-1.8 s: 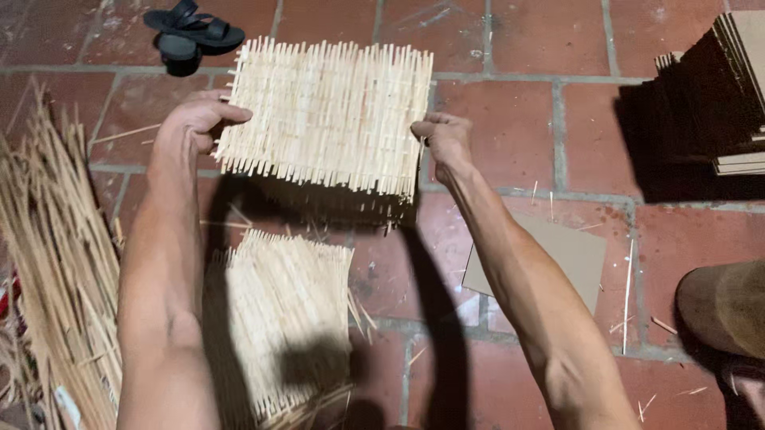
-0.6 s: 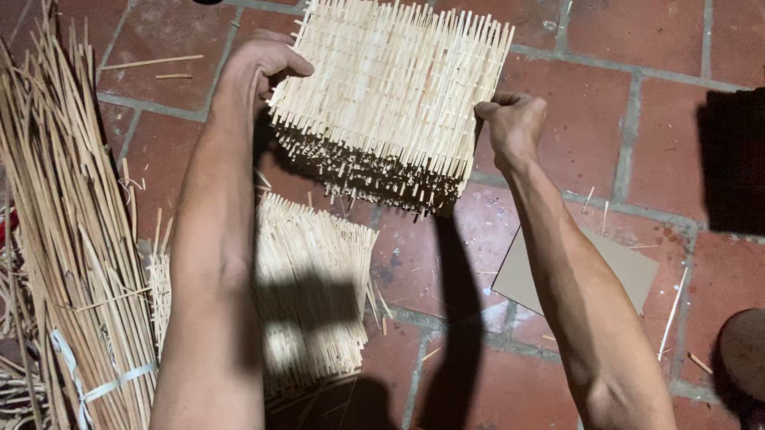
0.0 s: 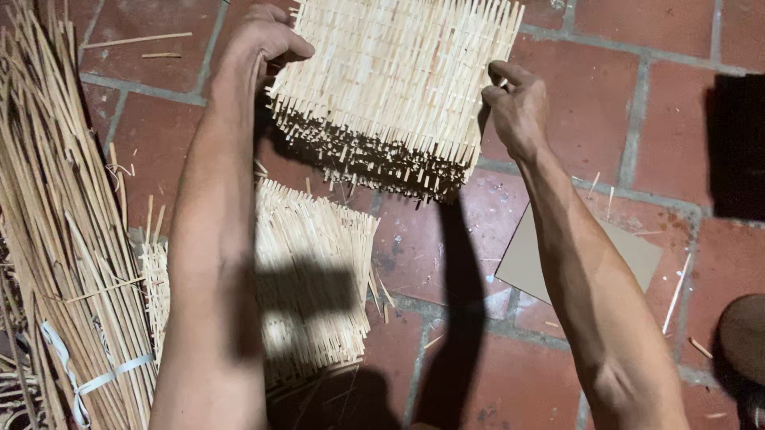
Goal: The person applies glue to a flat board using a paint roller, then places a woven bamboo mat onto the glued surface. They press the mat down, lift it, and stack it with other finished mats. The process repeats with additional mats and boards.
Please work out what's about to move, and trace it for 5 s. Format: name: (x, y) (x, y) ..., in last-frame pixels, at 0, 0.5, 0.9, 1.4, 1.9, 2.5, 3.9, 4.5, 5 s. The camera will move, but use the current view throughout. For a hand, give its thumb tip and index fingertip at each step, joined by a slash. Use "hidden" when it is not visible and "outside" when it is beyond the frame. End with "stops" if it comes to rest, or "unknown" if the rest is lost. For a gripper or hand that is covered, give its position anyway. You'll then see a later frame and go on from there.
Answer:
woven bamboo mat: (394, 69) (378, 71) (378, 71) (378, 71) hidden hidden hidden hidden hidden
woven bamboo mat: (273, 289) (273, 289) (273, 289) (273, 289) (273, 289) (251, 288) (528, 417) (535, 429) (535, 429)
flat bamboo stick tool: hidden hidden outside outside hidden hidden outside (614, 427) (531, 333)
left hand: (314, 52)/(288, 11) (308, 75)/(306, 53) (438, 361)/(422, 367) outside (199, 298)/(186, 282) (191, 287)/(174, 270) (465, 407)/(478, 389) outside/(532, 408) outside/(509, 415)
right hand: (490, 95)/(495, 65) (528, 196)/(529, 179) (552, 405)/(546, 398) (554, 390)/(551, 378) (511, 351)/(513, 335) (336, 270)/(340, 256) outside (591, 386)/(585, 385) (514, 309)/(514, 309)

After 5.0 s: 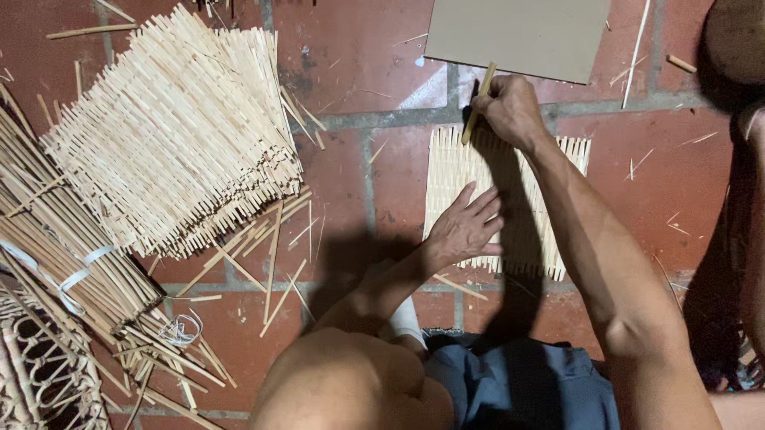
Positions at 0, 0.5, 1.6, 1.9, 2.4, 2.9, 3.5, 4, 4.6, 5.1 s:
flat bamboo stick tool: (479, 103) (546, 95) (594, 117) (575, 126) (558, 110) (536, 119) (544, 108) (523, 112) (541, 283) (543, 276)
left hand: (500, 254)/(492, 219) (510, 257)/(513, 211) (537, 264)/(547, 220) (529, 265)/(542, 222) (530, 262)/(544, 219) (533, 261)/(543, 217) (536, 258)/(541, 216) (519, 250)/(529, 207) (538, 236)/(557, 204) (539, 236)/(556, 206)
right hand: (475, 104)/(477, 106) (537, 91)/(536, 94) (592, 113)/(587, 119) (575, 119)/(575, 123) (559, 107)/(559, 110) (534, 116)/(535, 117) (536, 109)/(540, 112) (526, 105)/(528, 104) (539, 294)/(539, 299) (541, 283)/(541, 289)

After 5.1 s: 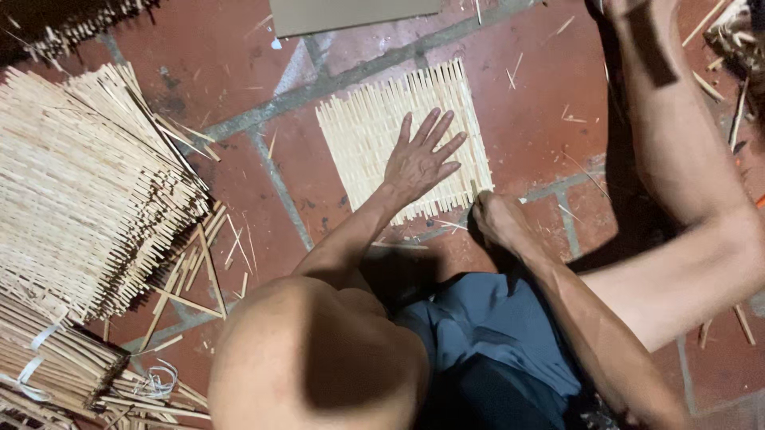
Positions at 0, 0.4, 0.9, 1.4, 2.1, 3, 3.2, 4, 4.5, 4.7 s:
flat bamboo stick tool: (480, 203) (479, 203) (462, 203) (465, 208) (456, 211) (439, 205) (419, 213) (394, 218) stops
left hand: (459, 167)/(465, 133) (458, 165)/(464, 131) (457, 158)/(463, 125) (454, 165)/(461, 128) (435, 147)/(440, 118) (420, 170)/(430, 143) (408, 169)/(412, 136) (403, 167)/(398, 125) stops
right hand: (480, 211)/(484, 217) (481, 208)/(483, 216) (467, 216)/(471, 222) (464, 208)/(467, 215) (456, 215)/(464, 225) (439, 219)/(447, 225) (423, 224)/(431, 226) (395, 229)/(404, 231) (396, 227)/(404, 229) (396, 223)/(404, 226)

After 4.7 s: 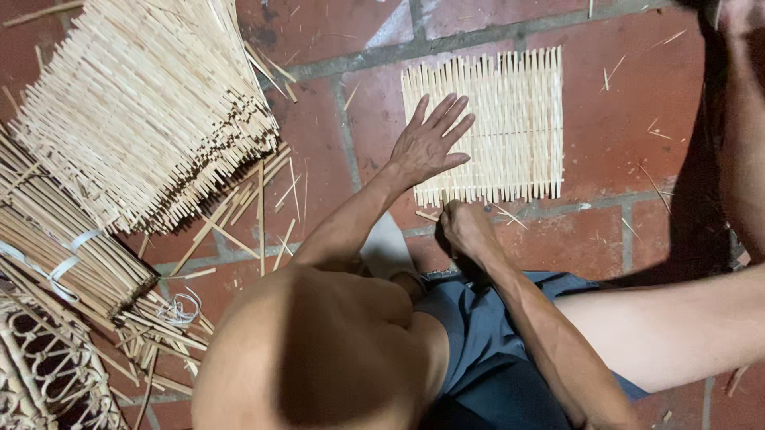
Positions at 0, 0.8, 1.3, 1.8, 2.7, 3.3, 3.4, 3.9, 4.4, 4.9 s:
flat bamboo stick tool: (445, 203) (465, 206) hidden hidden hidden hidden hidden hidden (591, 208) hidden
left hand: (468, 162)/(472, 115) (480, 163)/(488, 125) (492, 164)/(501, 128) (487, 169)/(499, 133) (498, 174)/(516, 151) (500, 168)/(517, 142) (501, 170)/(517, 145) (510, 188)/(529, 165) (449, 130)/(448, 105) (387, 127)/(388, 117)
right hand: (445, 213)/(451, 218) (458, 212)/(464, 217) (479, 211)/(483, 217) (477, 213)/(479, 219) (507, 220)/(507, 226) (509, 209)/(509, 216) (522, 214)/(521, 219) (532, 217)/(534, 224) (565, 215)/(568, 220) (523, 114)/(516, 110)

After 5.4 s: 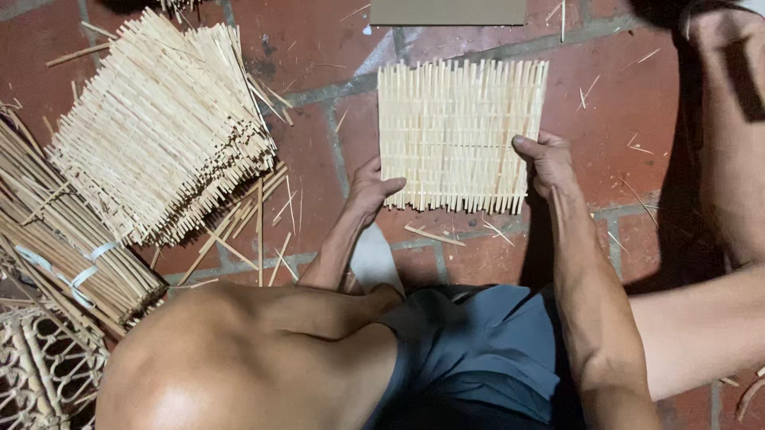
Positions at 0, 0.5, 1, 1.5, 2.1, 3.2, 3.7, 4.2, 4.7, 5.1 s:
flat brown board: (447, 11) (447, 11) (447, 11) outside outside outside outside (465, 12) (472, 21) (468, 11)
left hand: (404, 182)/(402, 157) (402, 176)/(402, 157) (375, 84)/(368, 71) outside (453, 118)/(439, 90) outside (424, 25)/outside (435, 31)/outside (429, 26)/outside (409, 74)/(409, 65)
right hand: (513, 135)/(508, 127) (507, 132)/(511, 138) outside outside outside outside outside outside outside (547, 8)/(556, 2)

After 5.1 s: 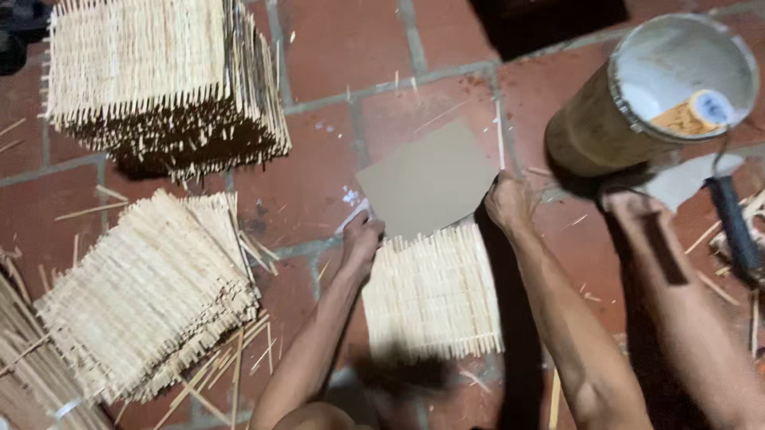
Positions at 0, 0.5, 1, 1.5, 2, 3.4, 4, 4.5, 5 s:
flat brown board: (428, 182) (435, 149) (413, 283) (407, 287) (407, 279) stops
paint roller with black handle: (693, 115) (693, 115) (697, 73) (727, 37) (415, 259) (403, 306) (365, 241) (362, 226) (393, 239)
left hand: (383, 222)/(384, 213) (383, 159)/(385, 145) (349, 300)/(353, 285) (348, 310)/(353, 294) (342, 297)/(358, 285) (285, 292)/(352, 277) (286, 291)/(359, 271) (293, 284)/(353, 261) (287, 275)/(344, 253)
right hand: (490, 178)/(497, 172) (550, 181)/(558, 167) (709, 171)/(739, 168) (751, 158)/(732, 154) (489, 292)/(482, 270) (476, 313)/(463, 292) (408, 316)/(413, 302) (396, 299)/(398, 289) (456, 245)/(449, 227)

